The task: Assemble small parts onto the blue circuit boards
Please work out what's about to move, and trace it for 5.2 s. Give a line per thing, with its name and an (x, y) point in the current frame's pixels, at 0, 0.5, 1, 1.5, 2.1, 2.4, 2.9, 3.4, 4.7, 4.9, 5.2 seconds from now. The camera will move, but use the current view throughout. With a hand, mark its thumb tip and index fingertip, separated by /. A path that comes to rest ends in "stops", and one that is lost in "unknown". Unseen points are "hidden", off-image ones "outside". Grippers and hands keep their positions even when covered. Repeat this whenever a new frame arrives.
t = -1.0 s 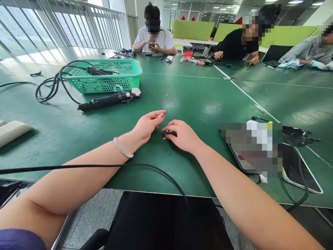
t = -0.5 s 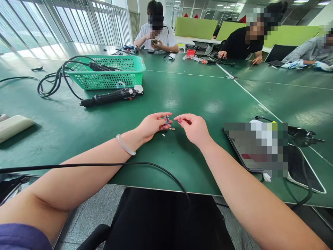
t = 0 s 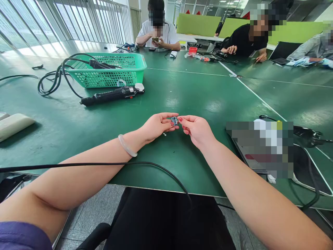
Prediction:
small blue circuit board: (174, 121) (175, 121) (170, 118) stops
left hand: (174, 123)/(178, 115) (177, 125)/(180, 115) (173, 120)/(176, 115) (169, 120)/(172, 116) (169, 120)/(169, 115) (167, 120)/(170, 115) (166, 120)/(172, 116) (169, 120)/(174, 117) stops
right hand: (175, 119)/(177, 119) (177, 118)/(178, 120) (176, 121)/(175, 123) (177, 127)/(175, 130) (178, 126)/(171, 127) (177, 128)/(174, 130) (176, 127)/(174, 130) (181, 121)/(177, 124) (180, 130)/(174, 130) (182, 130)/(177, 130) (178, 131)/(178, 133)

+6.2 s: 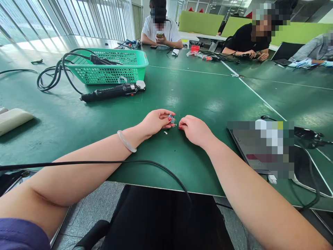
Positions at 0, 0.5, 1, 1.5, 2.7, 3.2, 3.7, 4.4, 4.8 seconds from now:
small blue circuit board: (172, 119) (177, 122) (176, 120) (173, 117) (173, 121) (174, 120) (168, 113) (173, 117) (175, 118)
left hand: (172, 118)/(175, 116) (177, 120)/(183, 121) (175, 120)/(181, 117) (172, 117)/(177, 114) (175, 123)/(172, 119) (174, 121)/(171, 118) (168, 114)/(165, 113) (175, 121)/(168, 118) (176, 119)/(170, 117)
right hand: (181, 125)/(180, 129) (181, 119)/(178, 123) (180, 121)/(176, 120) (183, 118)/(174, 118) (178, 120)/(175, 122) (178, 118)/(174, 120) (170, 128)/(168, 130) (178, 119)/(178, 123) (179, 117)/(181, 119)

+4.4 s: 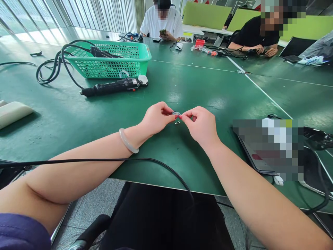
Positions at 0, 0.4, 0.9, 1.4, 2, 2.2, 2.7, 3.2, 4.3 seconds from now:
tiny metal clip: (177, 123) (177, 123) (177, 123) (176, 122) (179, 123) (184, 116) hidden hidden hidden
left hand: (178, 118)/(171, 115) (179, 116)/(173, 114) (178, 115)/(173, 113) (175, 114)/(170, 112) (175, 116)/(170, 113) (176, 118)/(171, 114) (177, 121)/(173, 115) (177, 121)/(173, 115) (178, 115)/(179, 113)
right hand: (182, 116)/(181, 120) (182, 114)/(185, 116) (181, 117)/(179, 115) (180, 121)/(179, 124) (185, 121)/(182, 125) (188, 115)/(185, 119) (183, 115)/(180, 120) (183, 116)/(180, 118) (176, 121)/(176, 119)

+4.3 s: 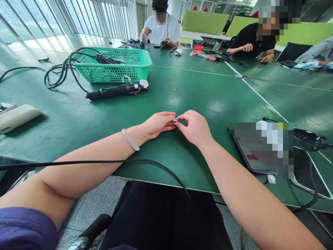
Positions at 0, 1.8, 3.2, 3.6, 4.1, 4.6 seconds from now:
small blue circuit board: (175, 120) (123, 121) (175, 116) (179, 118) stops
left hand: (177, 117)/(178, 116) (129, 120)/(128, 120) (177, 121)/(181, 112) (182, 126)/(186, 114) (183, 125)/(186, 113) (183, 124)/(186, 111)
right hand: (176, 123)/(176, 122) (181, 114)/(179, 120) (186, 116)/(181, 115) (179, 116)/(183, 120) (180, 112)/(186, 121) (180, 112)/(186, 121)

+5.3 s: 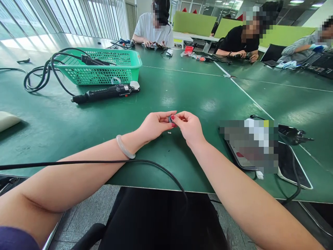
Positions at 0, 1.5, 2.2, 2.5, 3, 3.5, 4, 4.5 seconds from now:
small blue circuit board: (171, 119) (170, 122) (170, 119) (170, 120) (161, 112) (167, 117) stops
left hand: (176, 125)/(177, 113) (172, 123)/(177, 120) (169, 119)/(175, 117) (170, 120)/(176, 117) (160, 113)/(161, 109) (169, 119)/(166, 114) (171, 118)/(167, 115) (172, 119)/(169, 116)
right hand: (169, 115)/(174, 120) (178, 119)/(174, 123) (177, 118)/(169, 120) (177, 119)/(170, 121) (163, 133)/(163, 132) (174, 118)/(171, 119) stops

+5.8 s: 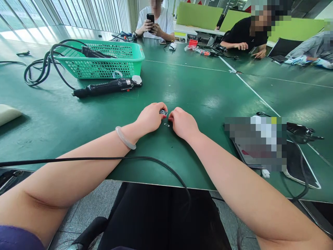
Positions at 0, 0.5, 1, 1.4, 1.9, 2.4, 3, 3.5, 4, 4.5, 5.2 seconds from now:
small blue circuit board: (163, 112) (170, 118) (172, 125) (172, 126) (172, 128) (160, 111) stops
tiny metal clip: (167, 125) (167, 125) (167, 125) (167, 125) (167, 125) (167, 125) (171, 117) (172, 118) (175, 124) stops
left hand: (162, 115)/(166, 114) (171, 122)/(174, 121) (173, 130)/(175, 129) (173, 133)/(172, 131) (173, 134)/(172, 132) (162, 114)/(164, 114) stops
right hand: (173, 119)/(169, 122) (179, 113)/(176, 118) (178, 120)/(175, 126) (177, 120)/(174, 128) (177, 121)/(174, 130) (176, 120)/(173, 124) (173, 121)/(176, 127) (176, 119)/(172, 119) (181, 120)/(177, 124) (179, 121)/(174, 125) (175, 123)/(176, 127)

